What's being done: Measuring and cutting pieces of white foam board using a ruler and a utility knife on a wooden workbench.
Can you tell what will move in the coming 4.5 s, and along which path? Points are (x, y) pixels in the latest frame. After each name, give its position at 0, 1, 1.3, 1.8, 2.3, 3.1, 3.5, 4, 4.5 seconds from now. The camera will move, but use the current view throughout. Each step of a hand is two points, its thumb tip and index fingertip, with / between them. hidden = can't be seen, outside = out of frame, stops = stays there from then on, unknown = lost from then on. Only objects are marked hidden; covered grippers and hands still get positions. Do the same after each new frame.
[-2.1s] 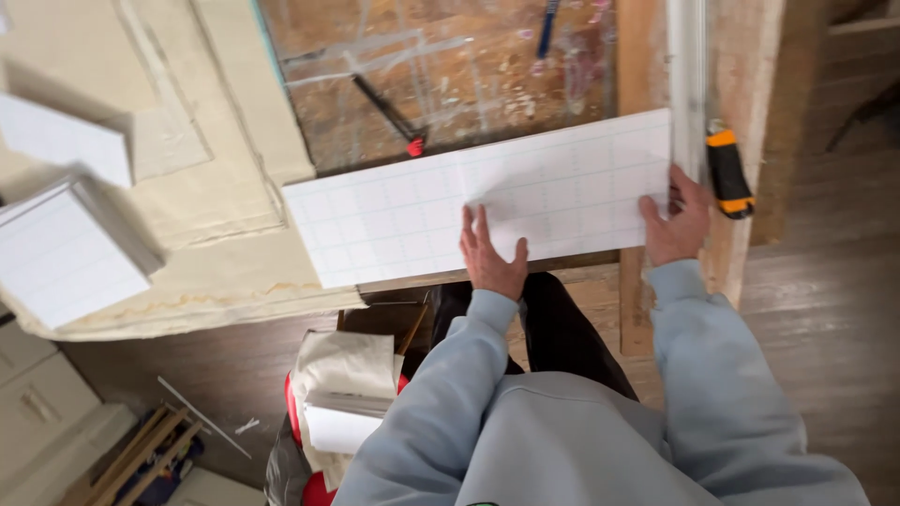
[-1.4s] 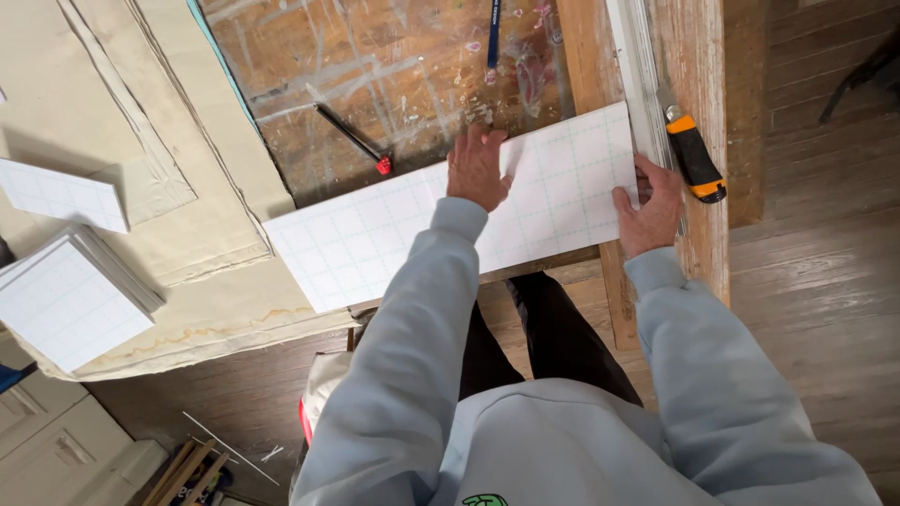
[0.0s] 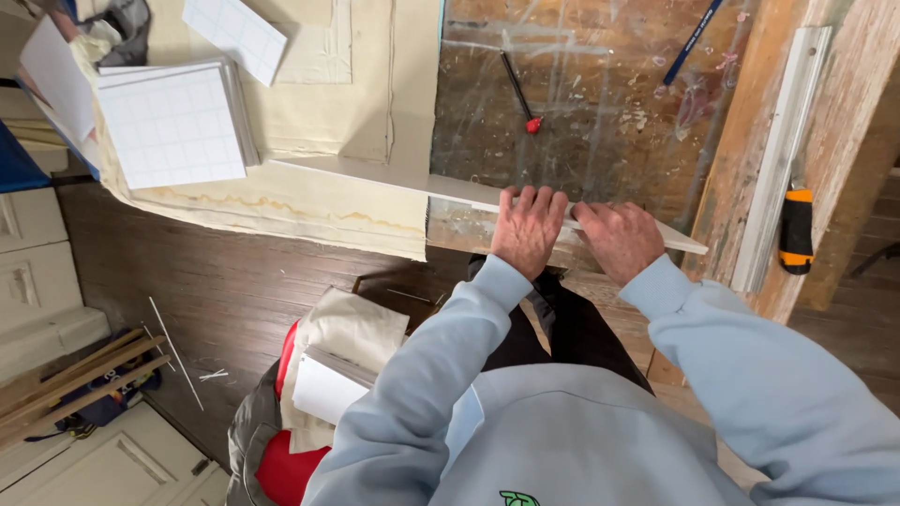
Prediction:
long white gridded foam board: (478, 197) (553, 59) (612, 47) (644, 164) (649, 168) (636, 197) (585, 243) (548, 313) (596, 290)
black craft knife with red end: (520, 93) (520, 93) (520, 93) (520, 93) (520, 93) (520, 93) (520, 93) (520, 93) (577, 97)
left hand: (551, 219)/(556, 203) (536, 214)/(525, 183) (543, 202)/(521, 168) (539, 199)/(525, 178) (543, 196)/(529, 175) (538, 211)/(540, 189) (573, 216)/(589, 201) (585, 203)/(600, 189) (542, 220)/(552, 202)
right hand: (581, 231)/(582, 219) (612, 228)/(620, 204) (611, 201)/(627, 170) (601, 202)/(614, 173) (598, 201)/(610, 176) (598, 197)/(618, 187) (630, 205)/(632, 196) (623, 150)/(625, 132) (585, 133)/(580, 132)

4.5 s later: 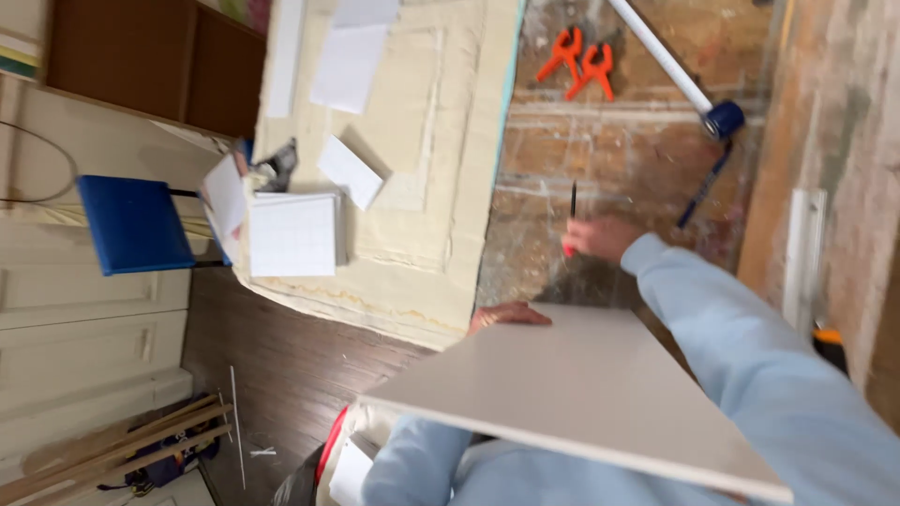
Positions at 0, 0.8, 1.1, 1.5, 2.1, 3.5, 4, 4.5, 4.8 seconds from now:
long white gridded foam board: (570, 387) (641, 315) (628, 308) (623, 290) (612, 261) (596, 265) (598, 265) (592, 265) (590, 265)
black craft knife with red end: (571, 221) (693, 329) (684, 323) (706, 337) (543, 393) (485, 330) (471, 322) stops
left hand: (525, 320)/(536, 305) (546, 304)/(552, 289) (542, 302)/(545, 288) (537, 295)/(538, 279) (535, 290)/(536, 268) stops
right hand: (581, 249)/(577, 248) (643, 323)/(650, 303) (644, 316)/(644, 299) (671, 320)/(684, 317) (554, 391)/(542, 371) (477, 312)/(484, 306) (463, 304)/(468, 300) stops

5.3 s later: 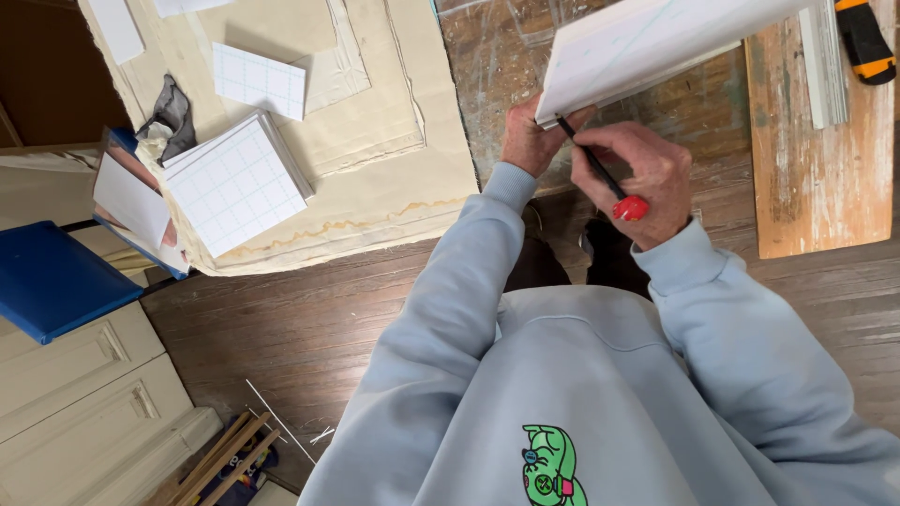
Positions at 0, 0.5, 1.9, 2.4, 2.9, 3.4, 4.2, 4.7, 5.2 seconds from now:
long white gridded foam board: (647, 45) (639, 49) (599, 67) (596, 45) outside (281, 133) (209, 280) (211, 259) (243, 229)
small rectangular foam board piece: hidden hidden hidden hidden (610, 142) (534, 190) (389, 9) (348, 11) outside
black craft knife with red end: (596, 164) (648, 149) (764, 117) (867, 106) (802, 81) (633, 102) outside outside outside
left hand: (588, 114)/(580, 92) (588, 118)/(584, 98) (580, 126)/(569, 99) (581, 121)/(566, 94) (555, 135)/(541, 115) (473, 205)/(446, 198) (292, 300)/(295, 301) (294, 278)/(299, 273) (309, 270)/(310, 264)
right hand: (578, 150)/(583, 136) (625, 131)/(634, 121) (748, 100)/(755, 87) (864, 79)/(849, 65) (727, 111)/(736, 70) (594, 140)/(591, 116) outside outside outside

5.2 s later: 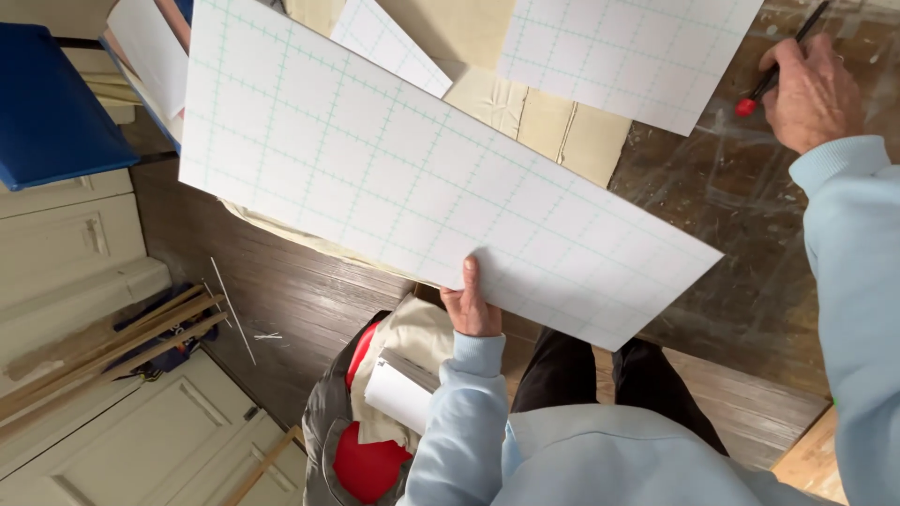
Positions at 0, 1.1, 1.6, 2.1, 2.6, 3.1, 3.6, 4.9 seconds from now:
long white gridded foam board: (429, 183) (773, 319) (742, 336) (840, 331) outside outside outside outside
black craft knife with red end: (780, 59) (857, 59) stops
left hand: (467, 261)/(466, 251) (727, 355)/(715, 328) (711, 372)/(697, 351) (798, 367)/(773, 344) outside (894, 320)/outside outside outside
right hand: (778, 96)/(776, 74) outside outside outside outside outside outside outside

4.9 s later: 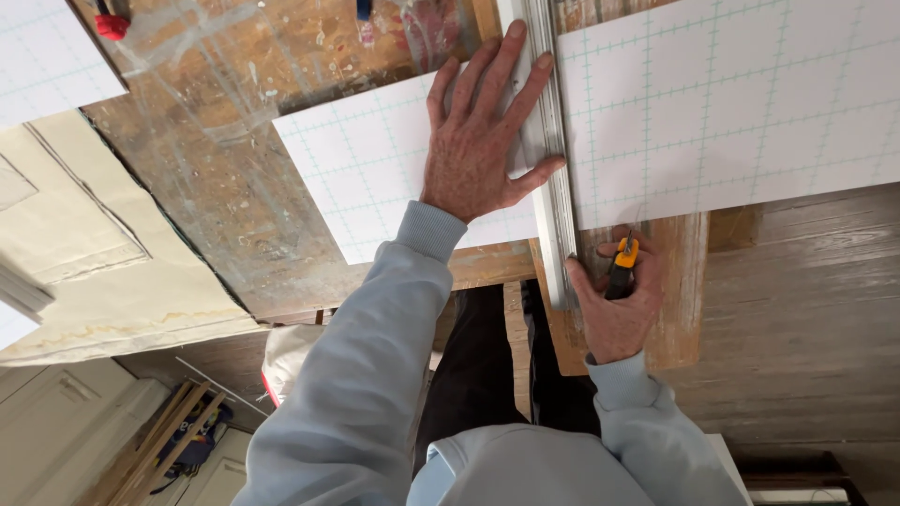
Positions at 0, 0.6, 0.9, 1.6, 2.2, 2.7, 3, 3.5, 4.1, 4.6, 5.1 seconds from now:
orange and black utility knife: (623, 267) (611, 276) (610, 276) (606, 287) (611, 291) (599, 294) (596, 294) (591, 295) (592, 293) (599, 293) (591, 163)
aluminium ruler: (541, 141) (546, 143) (545, 144) (544, 149) (548, 159) (548, 170) (548, 170) (547, 170) (545, 167) (546, 157) (541, 126)
left hand: (572, 163)/(544, 63) (575, 162)/(549, 62) (577, 162)/(550, 61) (585, 220)/(556, 87) (576, 216)/(542, 90) (560, 222)/(546, 94) (560, 223)/(544, 95) (560, 226)/(544, 96) (560, 223)/(545, 91) (569, 217)/(545, 91) (572, 221)/(543, 83)
right hand: (568, 264)/(604, 253) (573, 270)/(597, 254) (575, 270)/(597, 254) (576, 277)/(599, 259) (580, 288)/(603, 259) (588, 303)/(607, 264) (584, 303)/(603, 264) (579, 303)/(598, 265) (581, 302)/(602, 263) (587, 302)/(608, 264) (583, 185)/(600, 140)

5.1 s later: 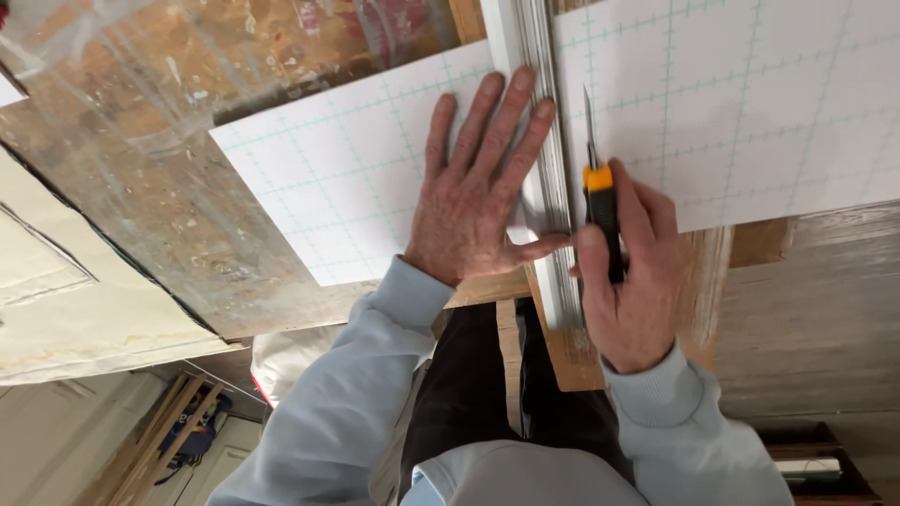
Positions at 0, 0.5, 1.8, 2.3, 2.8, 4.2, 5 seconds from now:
orange and black utility knife: (600, 200) (578, 153) (574, 147) (571, 141) (569, 141) (572, 142) (572, 132)
aluminium ruler: (539, 148) (526, 109) stops
left hand: (577, 256)/(541, 106) (565, 247)/(533, 100) (562, 239)/(531, 101) (562, 239)/(535, 103) (562, 239)/(536, 106) (563, 236)/(540, 101) (559, 230)/(540, 101)
right hand: (591, 227)/(611, 170) (571, 178)/(592, 115) (569, 174)/(587, 113) (565, 167)/(585, 104) (563, 166)/(582, 104) (563, 162)/(588, 99) (566, 157)/(589, 92)

